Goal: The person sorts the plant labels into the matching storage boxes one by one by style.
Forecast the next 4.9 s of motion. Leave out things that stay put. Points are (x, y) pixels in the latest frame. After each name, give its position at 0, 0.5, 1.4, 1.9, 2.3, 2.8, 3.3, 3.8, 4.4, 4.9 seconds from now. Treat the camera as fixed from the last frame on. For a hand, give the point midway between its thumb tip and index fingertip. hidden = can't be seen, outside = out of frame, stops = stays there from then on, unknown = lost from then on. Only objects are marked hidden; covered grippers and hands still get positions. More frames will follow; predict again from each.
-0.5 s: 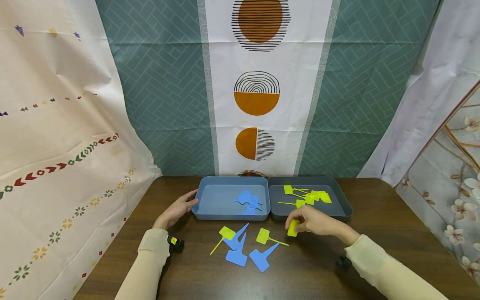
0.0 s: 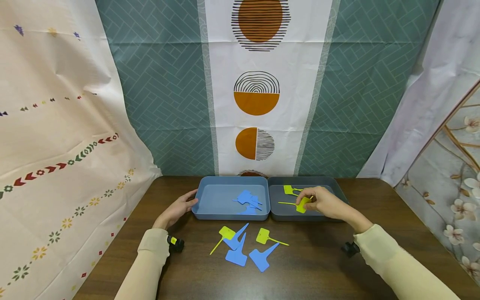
yellow-green plant label: (304, 203) (314, 187) (315, 182) (315, 186) hidden hidden hidden hidden hidden hidden
right hand: (299, 207) (309, 189) (311, 182) (311, 185) (312, 185) (305, 181) (300, 182) (289, 192) (267, 218) (256, 244)

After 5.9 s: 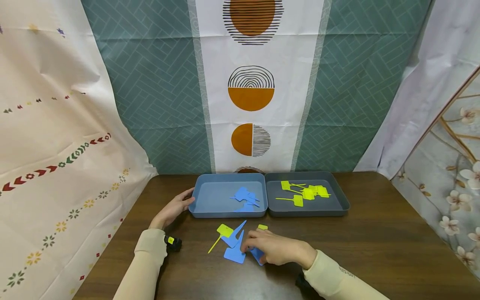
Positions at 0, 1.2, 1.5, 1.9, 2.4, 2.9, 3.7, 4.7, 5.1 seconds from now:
blue T-shaped plant label: (257, 255) (259, 254) (260, 253) (259, 249) (262, 247) (262, 240) (261, 219) (247, 186) (242, 195)
right hand: (250, 259) (249, 262) (250, 261) (251, 256) (254, 247) (255, 240) (253, 216) (240, 185) (235, 183)

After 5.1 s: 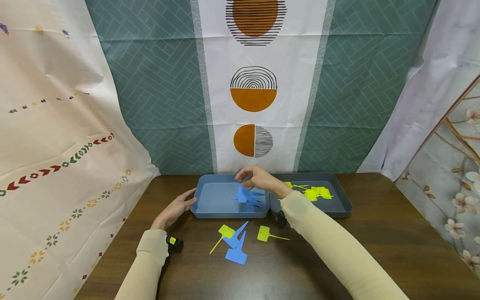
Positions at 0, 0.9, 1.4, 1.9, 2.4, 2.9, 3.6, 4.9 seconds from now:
right hand: (237, 184) (247, 188) (253, 192) (258, 201) (262, 213) (263, 223) (257, 236) (262, 234)

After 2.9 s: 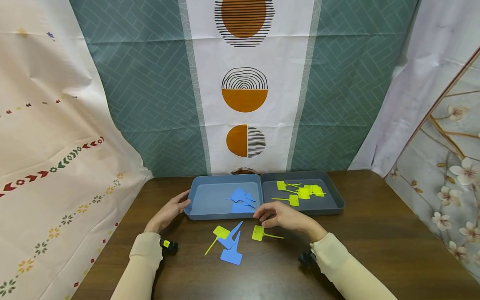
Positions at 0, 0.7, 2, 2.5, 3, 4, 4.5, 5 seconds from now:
yellow-green plant label: (259, 233) (258, 233) (262, 231) (271, 213) (283, 197) (290, 179) (279, 192) (279, 192)
right hand: (257, 222) (252, 235) (256, 234) (264, 213) (277, 195) (283, 174) stops

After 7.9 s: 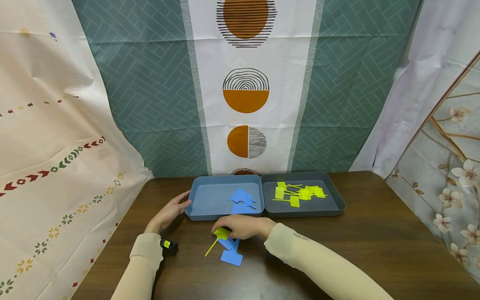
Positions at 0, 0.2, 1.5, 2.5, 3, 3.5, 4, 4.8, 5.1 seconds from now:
yellow-green plant label: (221, 234) (222, 234) (227, 233) (259, 196) (281, 180) (301, 176) (309, 174) (306, 191) (306, 191)
right hand: (217, 236) (217, 237) (221, 232) (252, 193) (275, 177) (295, 172) (302, 169) (300, 170) (295, 171)

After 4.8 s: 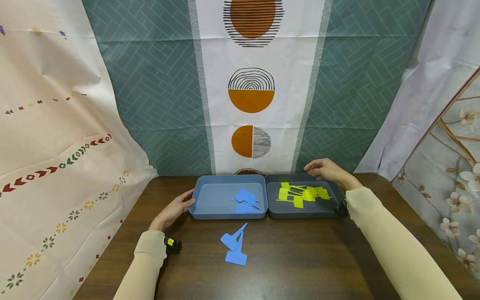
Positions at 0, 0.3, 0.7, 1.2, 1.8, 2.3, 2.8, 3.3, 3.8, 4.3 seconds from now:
right hand: (305, 171) (299, 172) (290, 177) (275, 185) (257, 200) (238, 222) (227, 237) (224, 247) stops

